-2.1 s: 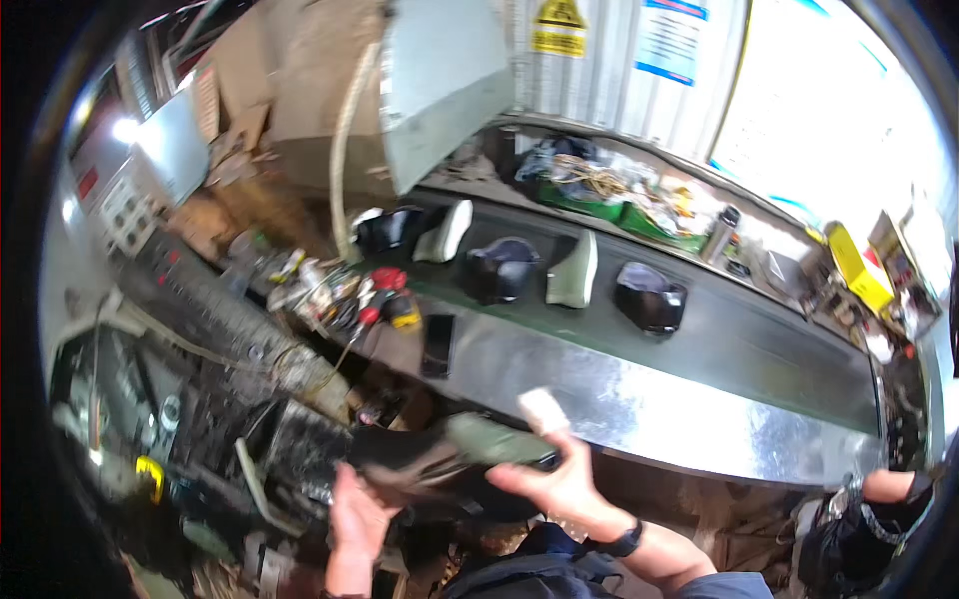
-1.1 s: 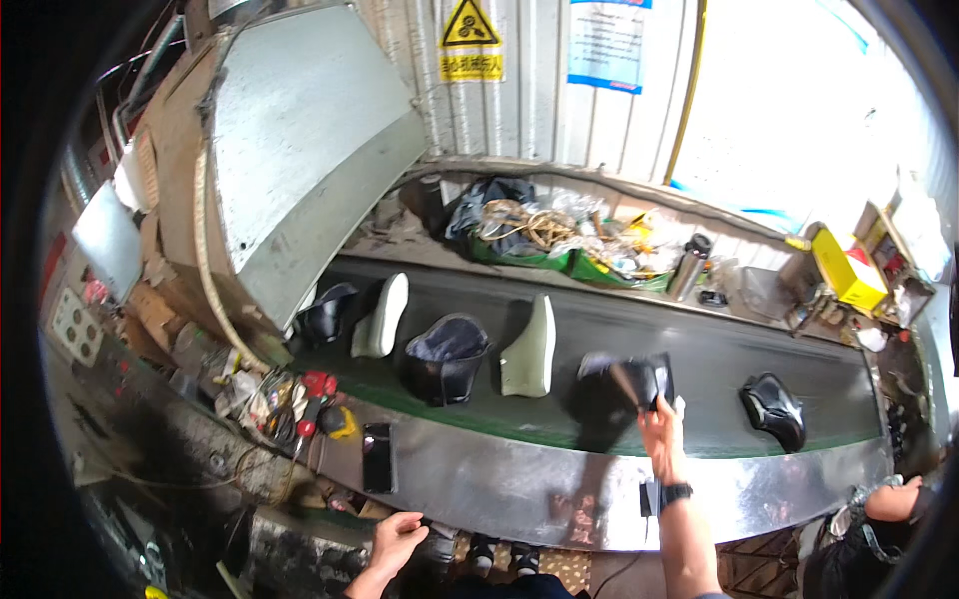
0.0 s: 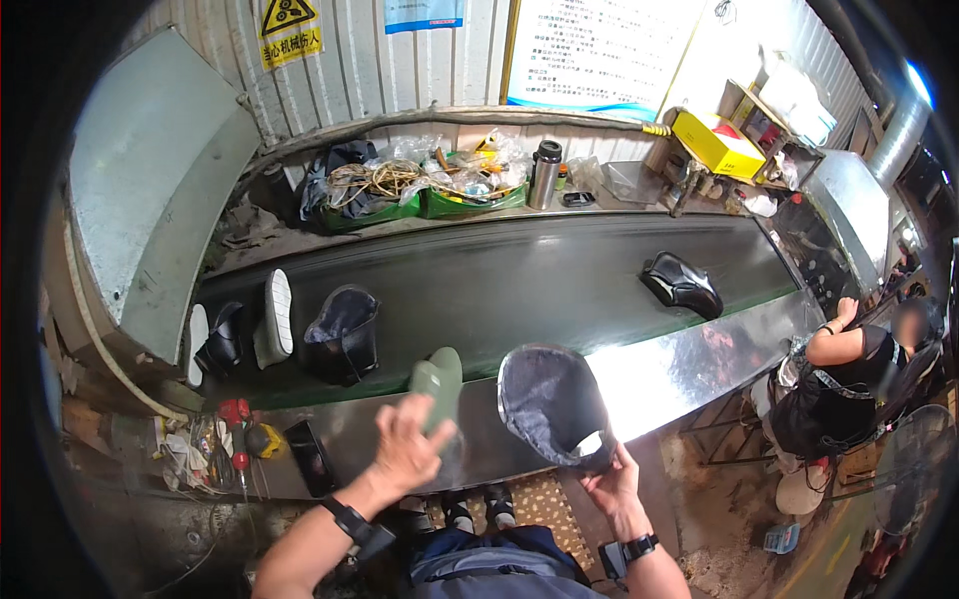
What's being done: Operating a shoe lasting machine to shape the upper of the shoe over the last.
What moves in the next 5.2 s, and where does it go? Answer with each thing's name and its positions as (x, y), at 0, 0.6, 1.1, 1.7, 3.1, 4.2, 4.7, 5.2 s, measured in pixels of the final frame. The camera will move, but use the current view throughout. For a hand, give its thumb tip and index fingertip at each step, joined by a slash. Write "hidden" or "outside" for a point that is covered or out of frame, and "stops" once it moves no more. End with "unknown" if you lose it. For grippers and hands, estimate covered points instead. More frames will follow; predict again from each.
black leather shoe upper: (554, 407) (487, 462) (476, 452) (461, 453) hidden hidden hidden hidden
pale green shoe last: (436, 389) (545, 506) (511, 490) (507, 492) hidden hidden hidden hidden
left hand: (432, 455)/(445, 430) (440, 389)/(451, 403) (425, 398)/(422, 405) (440, 409)/(414, 412) unknown
right hand: (621, 442)/(598, 437) (540, 524)/(537, 500) (501, 516)/(534, 449) (512, 515)/(508, 465) outside outside outside (297, 562)/(305, 552)

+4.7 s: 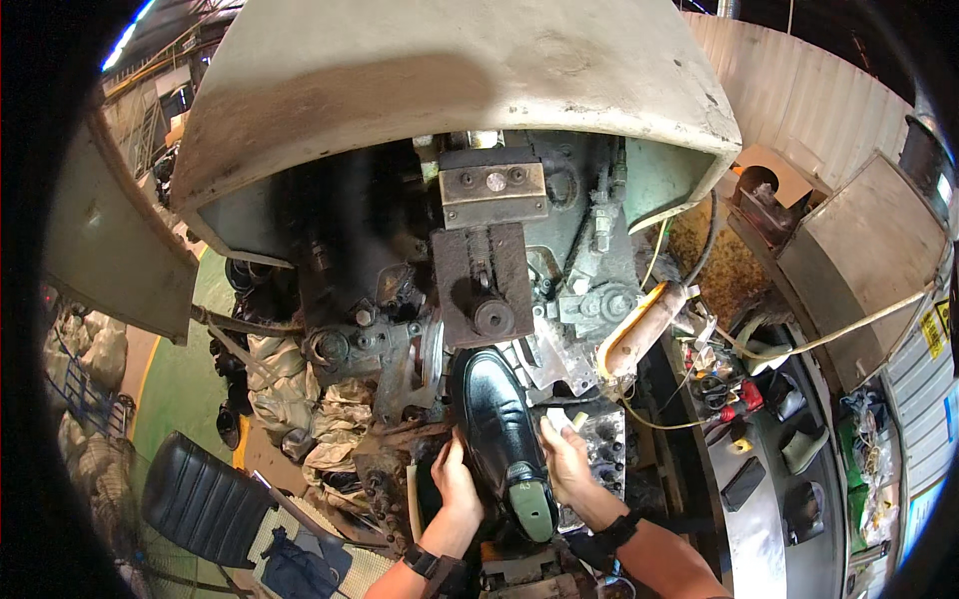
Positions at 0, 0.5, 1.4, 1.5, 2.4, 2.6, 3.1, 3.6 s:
black shoe on green last: hidden hidden hidden hidden (414, 580) outside outside hidden
black leather shoe upper: (496, 419) (516, 457) (516, 457) (516, 457) (516, 457) (516, 457) hidden hidden
black leather shoe upper: (805, 511) (805, 511) (805, 511) (805, 511) (805, 511) (805, 511) (805, 511) (822, 536)
left hand: (453, 432)/(469, 430) (412, 560)/(416, 557) (506, 527)/(509, 512) (515, 529)/(516, 511) (279, 508)/(297, 488) (432, 524)/(443, 491) (660, 564)/(663, 535) (669, 543)/(673, 528)
right hand: (546, 420)/(547, 423) (672, 481)/(664, 481) (680, 491)/(672, 491) (681, 493)/(675, 490) outside outside outside (788, 556)/(777, 578)

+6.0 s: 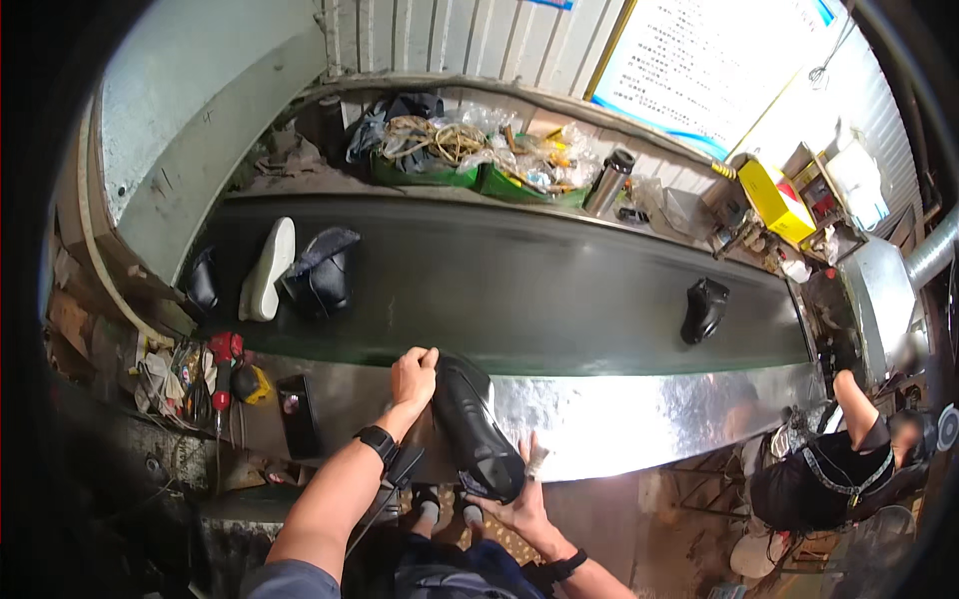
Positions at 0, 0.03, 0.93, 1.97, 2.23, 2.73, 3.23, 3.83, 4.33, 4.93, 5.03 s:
black leather shoe upper: (477, 427) (478, 431) (469, 458) hidden hidden hidden hidden hidden hidden hidden hidden
pale green shoe last: hidden hidden (518, 516) outside outside hidden hidden hidden hidden hidden hidden
left hand: (434, 350)/(428, 360) (431, 353)/(426, 363) (447, 409)/(429, 413) unknown
right hand: (478, 503)/(534, 445) (478, 507)/(533, 444) (516, 536)/(518, 482) outside outside outside outside outside (215, 564)/(224, 562) (256, 506)/(259, 506) (251, 499)/(253, 500)

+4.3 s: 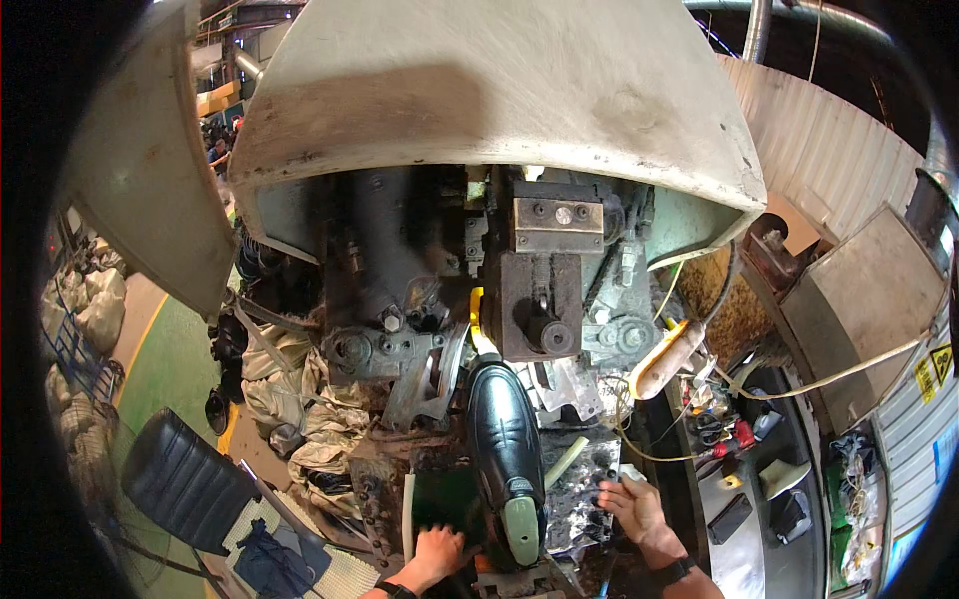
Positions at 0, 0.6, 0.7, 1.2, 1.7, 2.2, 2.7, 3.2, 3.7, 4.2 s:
black leather shoe upper: hidden hidden hidden hidden (197, 510) outside outside hidden hidden hidden
left hand: (470, 556)/(451, 548) (375, 502)/(372, 504) (417, 522)/(410, 518) (478, 562)/(475, 527) (263, 536)/(284, 531) (521, 551)/(547, 545) outside/(685, 597) outside outside outside
right hand: (627, 476)/(617, 479) (671, 504)/(662, 503) (674, 497)/(666, 496) (677, 505)/(670, 505) outside/(581, 575) outside outside outside outside (704, 552)/(708, 545)

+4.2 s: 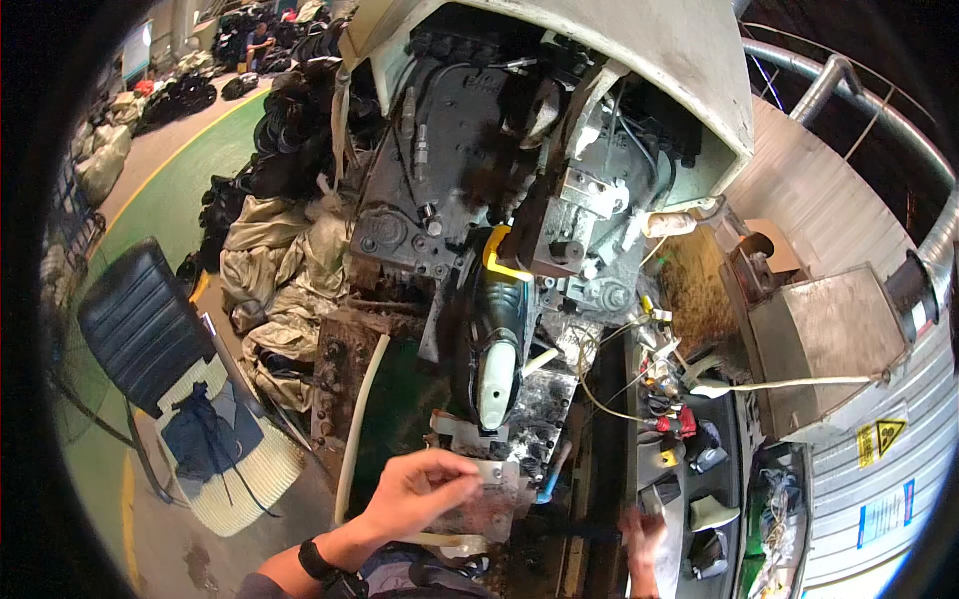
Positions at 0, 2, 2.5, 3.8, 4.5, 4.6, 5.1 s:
black leather shoe upper: (707, 556) (707, 556) (710, 581) outside outside outside outside
pale green shoe last: (712, 514) (712, 514) (712, 514) outside outside outside outside
left hand: (467, 486)/(473, 471) (590, 542)/(591, 528) (611, 516)/(619, 510) outside (673, 575)/(664, 572) (673, 574)/(665, 570) (651, 593)/(653, 566)
right hand: (633, 512)/(637, 507) outside (695, 597)/outside outside outside outside outside

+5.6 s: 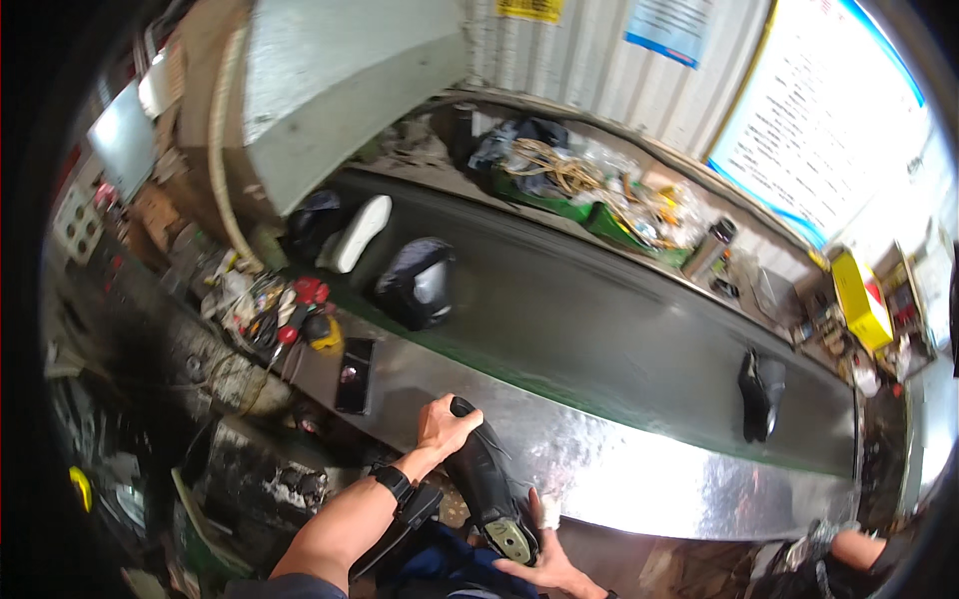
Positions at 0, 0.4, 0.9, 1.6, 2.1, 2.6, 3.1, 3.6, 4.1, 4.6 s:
black leather shoe upper: (482, 472) (388, 514) (166, 576) (133, 522) (145, 524) stops
pale green shoe last: (508, 539) outside hidden (153, 569) (165, 570) (167, 568) (165, 568) (165, 568) (165, 568) hidden
left hand: (481, 413)/(463, 414) (333, 435)/(320, 431) (130, 553)/(132, 538) (152, 546)/(157, 538) (165, 545)/(170, 536) (167, 543)/(170, 534) outside outside outside (161, 549)/(138, 536)
right hand: (506, 552)/(540, 494) (428, 494)/(435, 475) (192, 557)/(194, 553) (160, 518)/(161, 513) (161, 507)/(163, 501) (166, 506)/(166, 502) (200, 470)/(211, 467) (308, 457)/(317, 455) (342, 479)/(348, 473) (476, 497)/(471, 491)

